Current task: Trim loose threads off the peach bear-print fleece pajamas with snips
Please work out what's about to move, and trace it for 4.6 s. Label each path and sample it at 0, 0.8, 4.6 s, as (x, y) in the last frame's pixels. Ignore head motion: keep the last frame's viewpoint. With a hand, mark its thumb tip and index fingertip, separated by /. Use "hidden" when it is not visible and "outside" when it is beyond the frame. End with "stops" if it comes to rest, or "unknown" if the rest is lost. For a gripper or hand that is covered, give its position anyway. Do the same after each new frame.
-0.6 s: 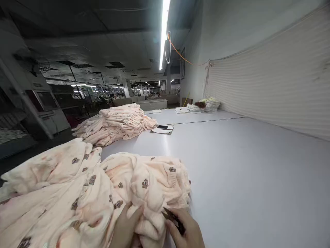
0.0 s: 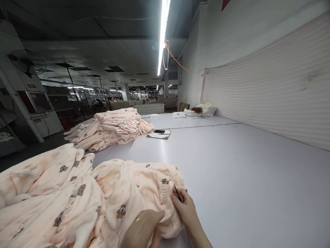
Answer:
left hand: (152, 225)/(161, 211) (153, 210)/(160, 207) (168, 220)/(170, 201)

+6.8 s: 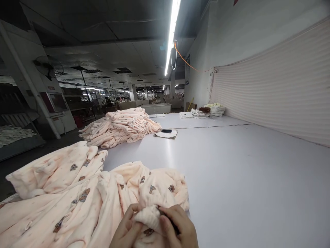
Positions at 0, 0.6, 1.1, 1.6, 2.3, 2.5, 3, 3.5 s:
black thread snips: (171, 221) (169, 225) (166, 227) (189, 187) (173, 209) (170, 208) (175, 209) (164, 212)
peach bear-print pajama pants: (150, 198) (149, 204) (149, 202) (150, 201) (144, 198) (142, 199) (143, 198) (144, 197)
left hand: (142, 216)/(143, 215) (144, 206)/(147, 195) (142, 216)/(139, 200) (138, 226)/(142, 234) (154, 200)/(161, 197) (153, 204)/(161, 198) (154, 214)/(156, 214) (149, 211)/(145, 204)
right hand: (166, 219)/(162, 211) (159, 227)/(160, 221) (162, 227)/(158, 222) (181, 185)/(180, 185) (166, 207)/(165, 199) (165, 208)/(161, 204) (169, 207)/(168, 203) (159, 212)/(155, 209)

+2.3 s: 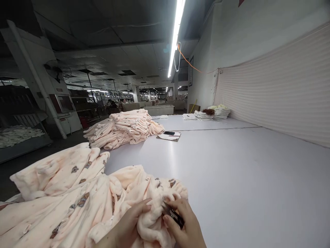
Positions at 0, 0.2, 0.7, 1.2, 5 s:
black thread snips: (175, 216) (172, 215) (177, 216) (165, 219) (160, 202)
peach bear-print pajama pants: (144, 203) (143, 205) (144, 203) (144, 202) (137, 199)
left hand: (155, 206)/(162, 203) (154, 211)/(162, 204) (155, 221)/(157, 220) (149, 218)/(146, 210) (154, 207)/(149, 208)
right hand: (168, 213)/(167, 204) (166, 215)/(162, 210) (171, 214)/(170, 210) (160, 219)/(156, 216) (158, 203)/(156, 201)

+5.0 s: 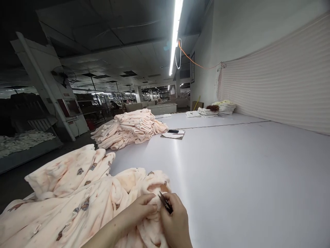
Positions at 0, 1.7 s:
black thread snips: (166, 203) (163, 209)
left hand: (159, 208)/(154, 209) (150, 212)/(150, 205)
right hand: (164, 203)/(161, 202) (151, 209)/(154, 202)

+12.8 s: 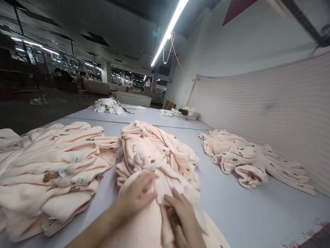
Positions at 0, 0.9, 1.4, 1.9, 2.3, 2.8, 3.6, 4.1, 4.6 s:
black thread snips: hidden (193, 242) (191, 212) (185, 229) (217, 227) (203, 217) (180, 204) (178, 203) (178, 194)
peach bear-print pajama top: (157, 210) (170, 217) (166, 215) (167, 221) (168, 218) (167, 210) (162, 203) (160, 199) (161, 195)
left hand: (149, 199)/(155, 185) (161, 225)/(163, 225) (169, 214)/(173, 218) (173, 215)/(181, 216) (161, 184)/(166, 178) (161, 174)/(161, 175) (162, 188)/(157, 191) (159, 187)/(156, 189) (160, 180)/(161, 186)
right hand: (174, 213)/(166, 197) (184, 243)/(185, 238) (190, 216)/(191, 218) (181, 228)/(178, 215) (206, 217)/(202, 214) (197, 209)/(195, 194) (176, 204)/(172, 198) (173, 203)/(172, 195) (173, 193)/(171, 190)

